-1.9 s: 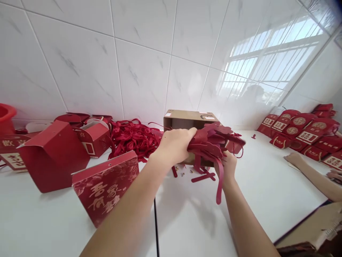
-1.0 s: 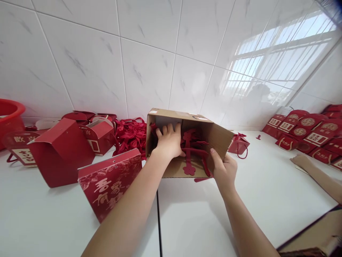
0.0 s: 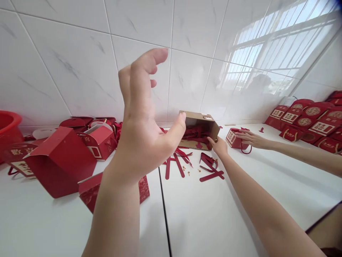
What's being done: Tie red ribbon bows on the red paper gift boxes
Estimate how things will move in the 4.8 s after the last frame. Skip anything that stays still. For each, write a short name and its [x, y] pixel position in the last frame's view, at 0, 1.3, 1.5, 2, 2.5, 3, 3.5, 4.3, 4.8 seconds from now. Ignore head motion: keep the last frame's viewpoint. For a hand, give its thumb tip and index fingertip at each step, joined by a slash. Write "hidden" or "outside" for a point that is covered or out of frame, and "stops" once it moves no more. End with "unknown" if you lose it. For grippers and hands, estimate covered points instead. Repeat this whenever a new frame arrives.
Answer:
brown cardboard box: [198, 130] [154, 125] stops
bunch of dark red handle strips: [196, 133] [169, 141] stops
red floral gift box with gold characters: [110, 191] [110, 191] [110, 191] [110, 191] [110, 191] [110, 191] [110, 191] [110, 191] [102, 190]
dark red handle strap: hidden [184, 139] [159, 121] [135, 184] [136, 193] hidden hidden [117, 165] [58, 238]
long red satin ribbon: hidden [180, 145] [161, 152] [154, 213] [147, 233] stops
right hand: [209, 135]/[213, 136] [187, 138]/[186, 136] [181, 124]/[173, 120] [167, 178]/[146, 165] unknown

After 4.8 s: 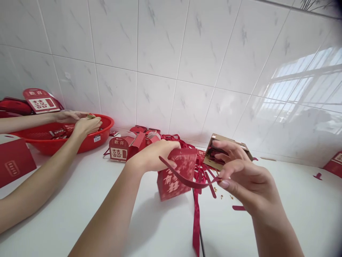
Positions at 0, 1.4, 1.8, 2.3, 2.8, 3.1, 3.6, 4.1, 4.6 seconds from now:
red floral gift box with gold characters: [177, 173] [219, 168] [221, 165] [219, 164] [213, 165] [213, 167] [214, 167] [214, 168] [217, 169]
dark red handle strap: [186, 181] [189, 162] [191, 164] [199, 139] [198, 140] [188, 153] [188, 153] [188, 154] [190, 163]
left hand: [172, 161]/[178, 161] [218, 147]/[214, 148] [221, 152]/[218, 153] [200, 132]/[210, 135] [205, 142]/[202, 143] [200, 158]/[207, 154] [191, 155]/[202, 156] [195, 156]/[204, 162] [202, 169]/[214, 171]
right hand: [216, 180]/[219, 183] [224, 162]/[227, 157] [226, 157]/[246, 144] [231, 152]/[244, 150] [212, 171]/[227, 167] [210, 170]/[223, 168] [210, 170]/[223, 166] [212, 170]/[224, 165] [214, 171]/[230, 168]

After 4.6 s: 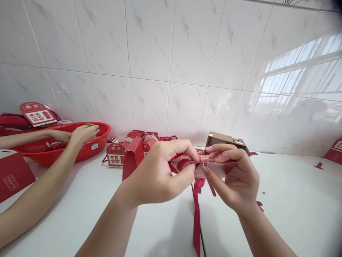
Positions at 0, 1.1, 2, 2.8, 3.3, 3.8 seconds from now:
red floral gift box with gold characters: [208, 166] [222, 166] [216, 166] [285, 151] hidden hidden
plain red gift box with window: [132, 157] [132, 157] [132, 157] [132, 157] [132, 157] [162, 158]
dark red handle strap: [179, 162] [201, 159] [201, 161] [302, 128] hidden hidden
left hand: [191, 167]/[201, 169] [204, 168]/[213, 150] [199, 162]/[209, 151] [178, 129]/[165, 114] [146, 135]/[133, 133] [157, 139]/[148, 122]
right hand: [204, 169]/[217, 164] [221, 171]/[245, 174] [218, 163]/[217, 161] [300, 144]/[305, 151] unknown

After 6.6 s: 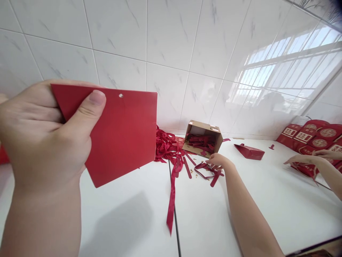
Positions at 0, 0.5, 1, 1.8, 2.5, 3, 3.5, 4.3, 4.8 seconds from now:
plain red gift box with window: hidden hidden hidden hidden [156, 164] [159, 163] [162, 162] [167, 165] [178, 157]
dark red handle strap: [214, 168] [216, 169] [214, 164] [198, 152] [186, 178] [190, 182] [190, 180] [181, 180] [181, 177]
right hand: [207, 162]/[208, 162] [206, 162]/[206, 161] [200, 152]/[200, 151] [197, 144]/[195, 140] [200, 171]/[192, 179] [199, 170]/[194, 175] [198, 167]/[190, 174] [194, 160]/[191, 163] [192, 157]/[194, 158]

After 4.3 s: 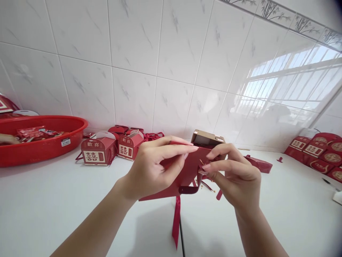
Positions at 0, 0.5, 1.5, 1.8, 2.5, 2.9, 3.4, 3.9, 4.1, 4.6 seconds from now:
plain red gift box with window: [182, 171] [191, 165] [211, 162] [214, 159] [208, 165] [182, 181] [193, 178] [196, 180] [197, 180] [198, 172]
dark red handle strap: [191, 188] [191, 185] [195, 174] [188, 151] [187, 151] [171, 158] [184, 174] [188, 172] [188, 175] [194, 193]
left hand: [185, 155]/[200, 152] [188, 158]/[214, 139] [207, 170]/[205, 141] [190, 164]/[186, 143] [171, 159]/[180, 159] [173, 149]/[164, 134] [183, 168]/[199, 170] [180, 166]/[199, 175] [181, 169]/[200, 182] [186, 182]/[212, 191]
right hand: [204, 168]/[202, 171] [203, 165]/[205, 167] [212, 166]/[228, 166] [224, 162]/[244, 164] [219, 160]/[232, 159] [191, 191]/[195, 191] [197, 185]/[202, 184] [200, 179]/[205, 177] [199, 180]/[204, 177] [205, 183]/[212, 185]

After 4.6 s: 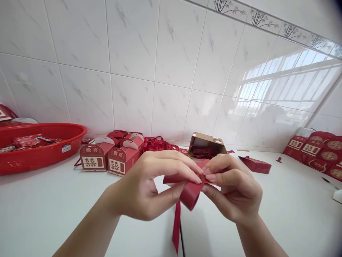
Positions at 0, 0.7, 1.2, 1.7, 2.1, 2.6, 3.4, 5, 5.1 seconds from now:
plain red gift box with window: [195, 173] [195, 169] [197, 171] [198, 172] [199, 174] [198, 172] [211, 162] [212, 136] [213, 138]
dark red handle strap: [191, 194] [194, 194] [196, 200] [196, 200] [193, 202] [194, 199] [190, 197] [195, 206] [195, 206]
left hand: [184, 183]/[208, 191] [174, 156]/[195, 150] [186, 163]/[197, 154] [192, 170]/[200, 156] [195, 171]/[199, 155] [192, 165]/[194, 153] [202, 173]/[198, 152] [201, 169]/[194, 131] [201, 168]/[195, 131]
right hand: [203, 185]/[209, 186] [208, 184]/[213, 192] [214, 185]/[216, 195] [213, 189]/[217, 199] [210, 191]/[215, 199] [210, 189]/[214, 198] [212, 177]/[215, 201] [207, 174]/[206, 189] [208, 176]/[208, 192]

